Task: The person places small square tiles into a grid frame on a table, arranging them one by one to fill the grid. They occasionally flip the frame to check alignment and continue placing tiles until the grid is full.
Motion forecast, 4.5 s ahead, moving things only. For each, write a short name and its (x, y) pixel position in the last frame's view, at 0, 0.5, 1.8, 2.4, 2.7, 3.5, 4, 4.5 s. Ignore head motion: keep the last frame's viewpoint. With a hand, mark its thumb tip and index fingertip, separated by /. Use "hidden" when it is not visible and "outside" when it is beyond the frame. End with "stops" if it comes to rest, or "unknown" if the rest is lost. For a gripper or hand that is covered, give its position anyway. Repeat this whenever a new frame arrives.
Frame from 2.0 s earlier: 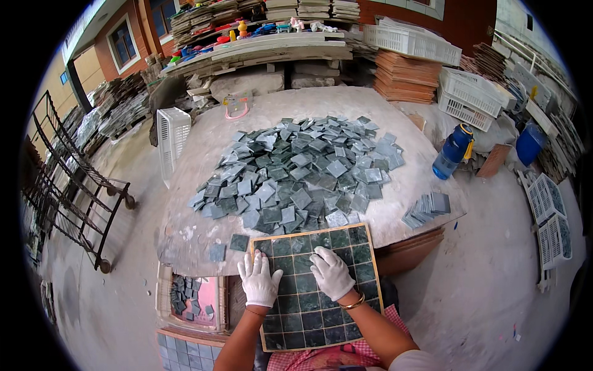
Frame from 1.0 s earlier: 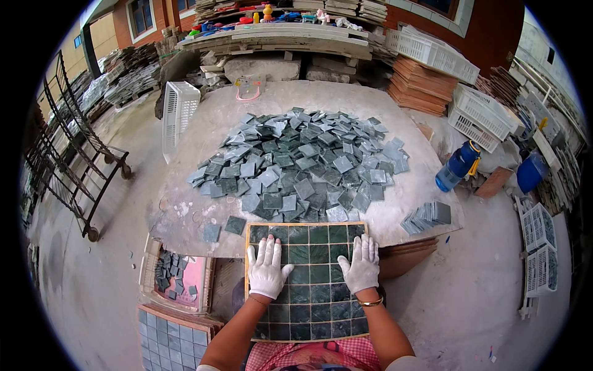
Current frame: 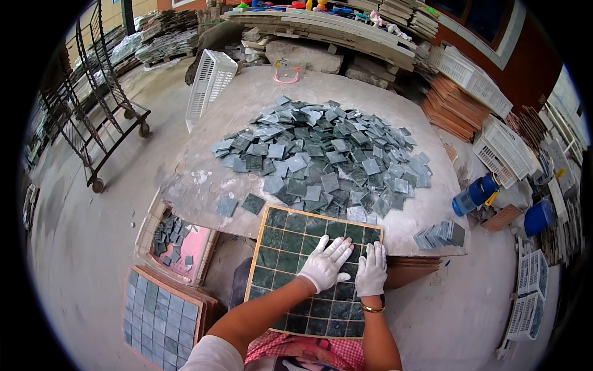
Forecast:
left hand: (348, 276)/(351, 246) (289, 238)/(277, 211) (289, 320)/(281, 292) (363, 284)/(367, 257) (293, 241)/(287, 215) (291, 235)/(286, 211) (269, 284)/(260, 258) (302, 315)/(297, 284)
right hand: (360, 259)/(370, 245) (357, 259)/(368, 246) (313, 257)/(323, 232) (363, 256)/(383, 239) (362, 255)/(382, 239) (320, 283)/(335, 261) (267, 337)/(272, 306) (364, 321)/(390, 303)

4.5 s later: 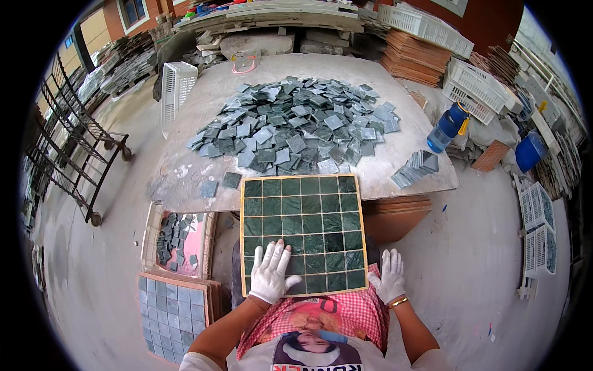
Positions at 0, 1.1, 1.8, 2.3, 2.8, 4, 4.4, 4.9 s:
left hand: (301, 277)/(288, 247) (297, 269)/(292, 242) (281, 267)/(262, 239) (345, 274)/(342, 241) (272, 198)/(253, 178) (253, 274)/(235, 256) (236, 238)/(227, 232) (252, 240)/(237, 227)
right hand: (367, 275)/(388, 251) (308, 283)/(310, 256) (377, 257)/(384, 249) (371, 257)/(379, 247) (365, 258)/(377, 246) (374, 255)/(381, 244) (381, 254)/(388, 245) (399, 212)/(391, 227)

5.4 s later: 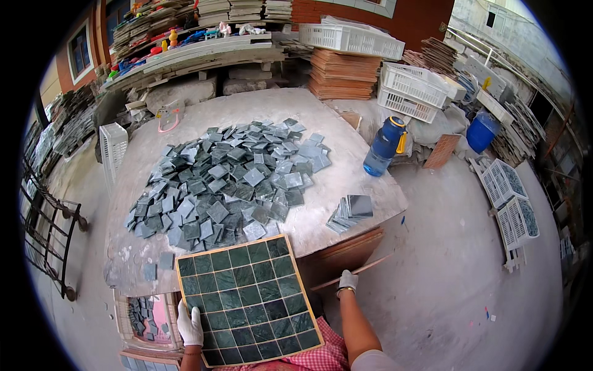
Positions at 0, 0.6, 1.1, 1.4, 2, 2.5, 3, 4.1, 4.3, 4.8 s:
yellow grid frame: (244, 302) (246, 300) (241, 323) (241, 323) (241, 323) hidden hidden (237, 322) (248, 320) (245, 313)
orange grid tray: (354, 271) (425, 280) (425, 191) (213, 347) (247, 325) (247, 305) (250, 301) outside hidden hidden
left hand: (194, 308)/(183, 297) (195, 305)/(185, 295) (190, 317)/(206, 284) (136, 355)/(163, 323) (190, 332)/(195, 330) (196, 299)/(193, 307) (200, 295)/(202, 290) (176, 334)/(179, 324) (197, 339)/(200, 330) (185, 301)/(183, 288)
right hand: (345, 270)/(346, 271) (436, 307)/(442, 298) (454, 311)/(474, 287) (294, 368)/(282, 366) (338, 333)/(332, 337) (325, 320)/(328, 326) (308, 286)/(307, 284) (314, 286)/(308, 276) (315, 292)/(312, 285) (296, 260)/(293, 249)

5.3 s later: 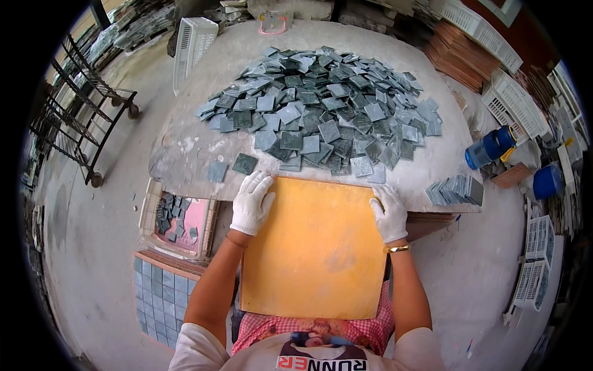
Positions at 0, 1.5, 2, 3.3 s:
yellow grid frame: (315, 249) (338, 107) (324, 118) (316, 113)
dark green square tile: hidden (307, 71) (305, 86) (328, 136)
left hand: (271, 194)/(270, 179) (272, 141)/(266, 131) (319, 176)/(313, 148) (322, 167)/(322, 145)
right hand: (372, 199)/(374, 189) (381, 154)/(400, 143) (349, 141)/(357, 126) (331, 132)/(332, 117)

